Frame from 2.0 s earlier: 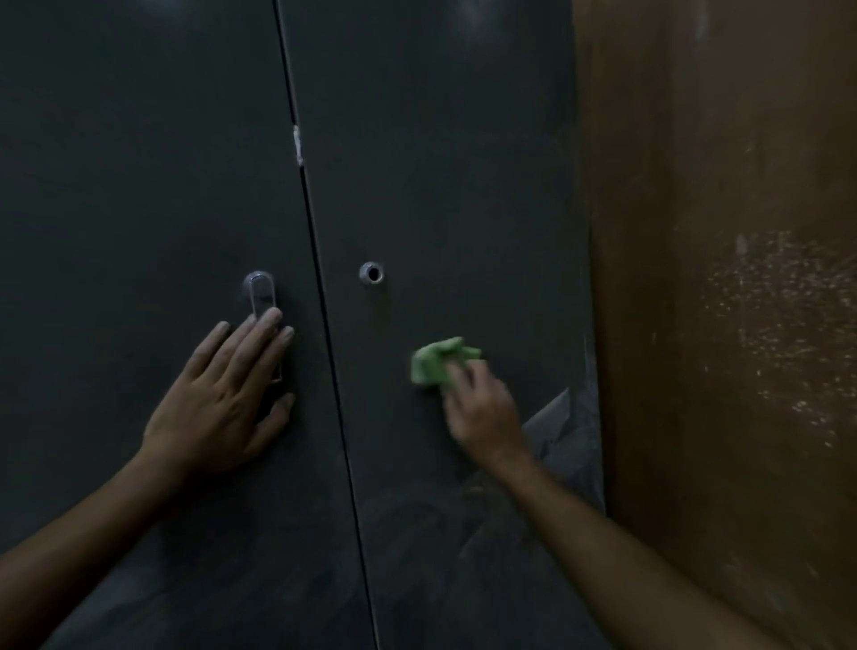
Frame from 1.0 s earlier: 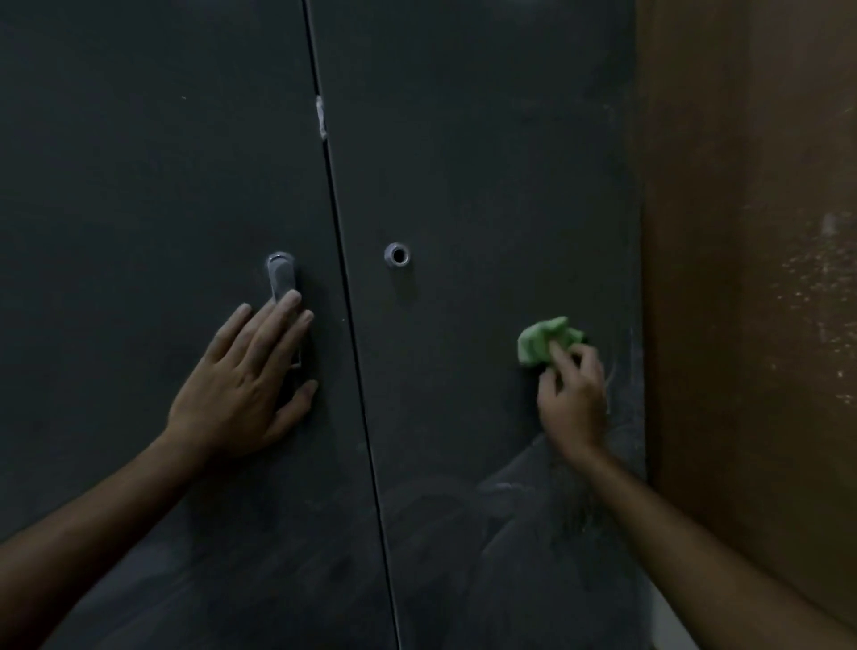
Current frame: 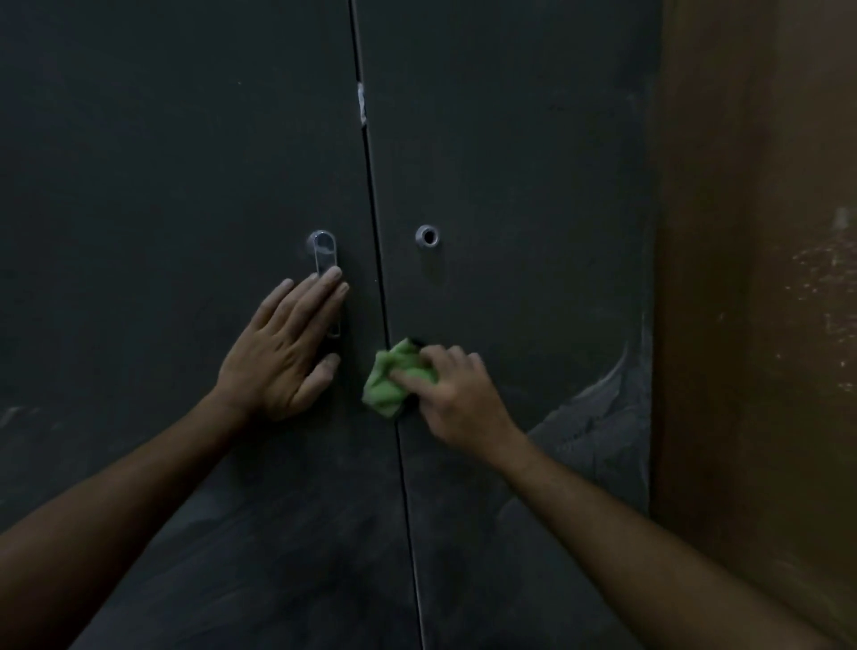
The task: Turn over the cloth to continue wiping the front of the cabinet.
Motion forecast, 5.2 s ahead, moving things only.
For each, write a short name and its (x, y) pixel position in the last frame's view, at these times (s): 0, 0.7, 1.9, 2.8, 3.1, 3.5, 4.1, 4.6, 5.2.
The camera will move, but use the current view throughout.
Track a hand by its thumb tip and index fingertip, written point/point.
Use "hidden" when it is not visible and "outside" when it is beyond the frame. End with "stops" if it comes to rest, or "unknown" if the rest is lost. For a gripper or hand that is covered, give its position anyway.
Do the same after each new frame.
green cleaning cloth with dark trim: (395, 377) (499, 320) (618, 321) (584, 395) (643, 368) (646, 372) (536, 478) (519, 479) (466, 398)
left hand: (335, 350)/(337, 280) (349, 426)/(358, 367) stops
right hand: (424, 394)/(395, 368) (501, 350)/(507, 325) (607, 336)/(609, 336) (576, 414)/(581, 409) (635, 383)/(633, 384) (638, 386)/(639, 390) (546, 511)/(542, 486) (536, 502)/(518, 470) (471, 437)/(463, 400)

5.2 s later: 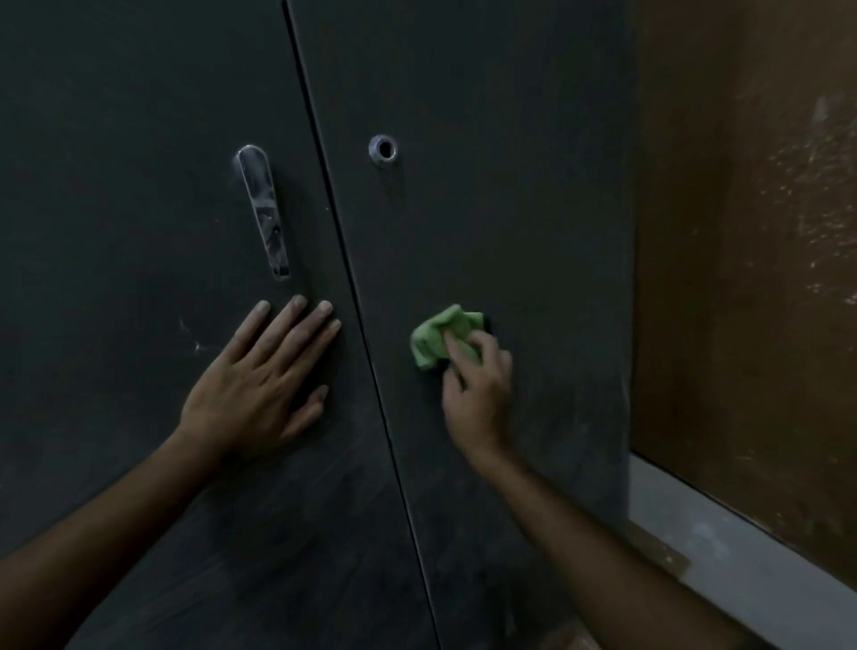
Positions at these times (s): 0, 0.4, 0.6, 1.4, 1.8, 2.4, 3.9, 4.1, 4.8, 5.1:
green cleaning cloth with dark trim: (446, 336) (514, 376) (453, 464) (522, 419) (558, 397) (619, 411) (476, 523) (576, 449) (554, 476) (544, 407)
right hand: (454, 376)/(443, 339) (520, 413)/(513, 382) (481, 494)/(458, 464) (520, 448)/(525, 425) (547, 420)/(558, 410) (613, 417)/(604, 420) (491, 546)/(484, 517) (574, 468)/(582, 451) (552, 490)/(564, 469) (541, 431)/(550, 415)

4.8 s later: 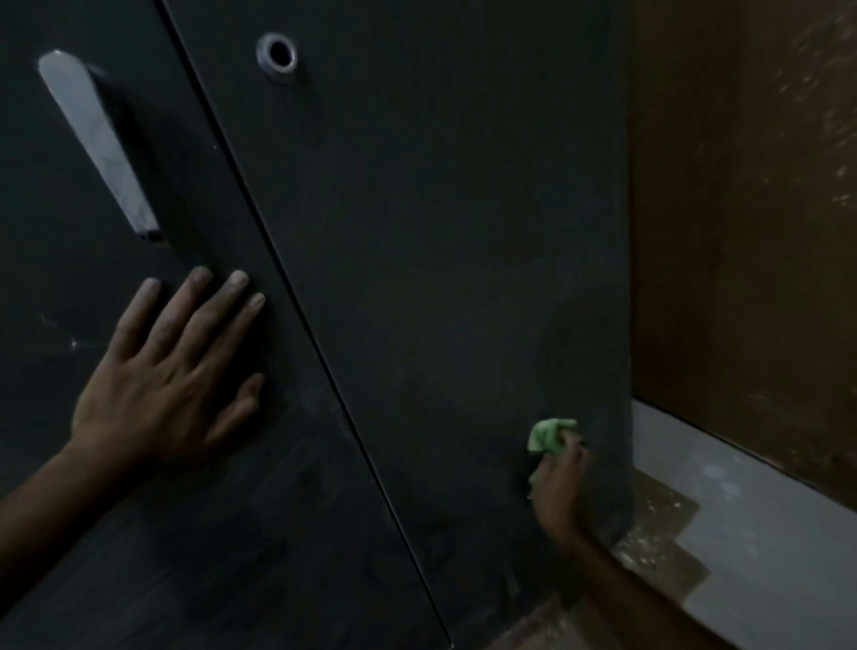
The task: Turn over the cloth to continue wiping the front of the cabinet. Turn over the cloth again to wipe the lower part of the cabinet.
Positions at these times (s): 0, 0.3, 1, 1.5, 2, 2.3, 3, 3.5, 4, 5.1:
green cleaning cloth with dark trim: (550, 438) (534, 366) (513, 445) (415, 566) (358, 569) (375, 549) (446, 544) (403, 598) (380, 582) (388, 569)
left hand: (257, 364)/(241, 286) (258, 365)/(245, 288) (260, 379)/(251, 298) (409, 567)/(398, 533) (292, 561)/(295, 533) (274, 553)/(269, 526) (390, 566)/(411, 540) (349, 543)/(369, 520) (341, 566)/(316, 515) (335, 562)/(318, 562)
right hand: (548, 453)/(561, 429) (531, 394)/(541, 375) (522, 435)/(510, 412) (432, 529)/(409, 504) (406, 483)/(397, 484) (416, 434)/(406, 446) (381, 417)/(391, 429) (409, 549)/(410, 585) (411, 551)/(414, 489) (449, 529)/(431, 508)

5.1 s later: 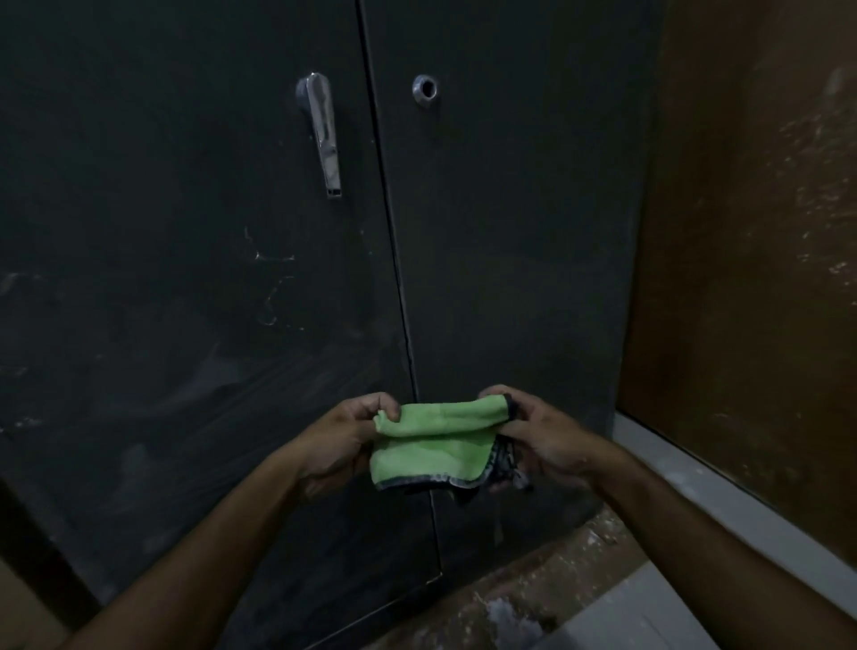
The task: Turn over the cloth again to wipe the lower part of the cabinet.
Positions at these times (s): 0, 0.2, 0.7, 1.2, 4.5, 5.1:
green cleaning cloth with dark trim: (442, 442) (443, 452) (459, 439) (520, 411) (548, 346) (508, 302)
left hand: (404, 435)/(401, 424) (393, 447)/(410, 436) (419, 459)/(423, 442) (492, 458)/(488, 431) (369, 324)/(372, 270) (373, 322)/(376, 268)
right hand: (484, 426)/(475, 409) (501, 446)/(480, 433) (491, 441)/(495, 418) (524, 388)/(520, 399) (545, 338)/(553, 329) (496, 303)/(505, 296)

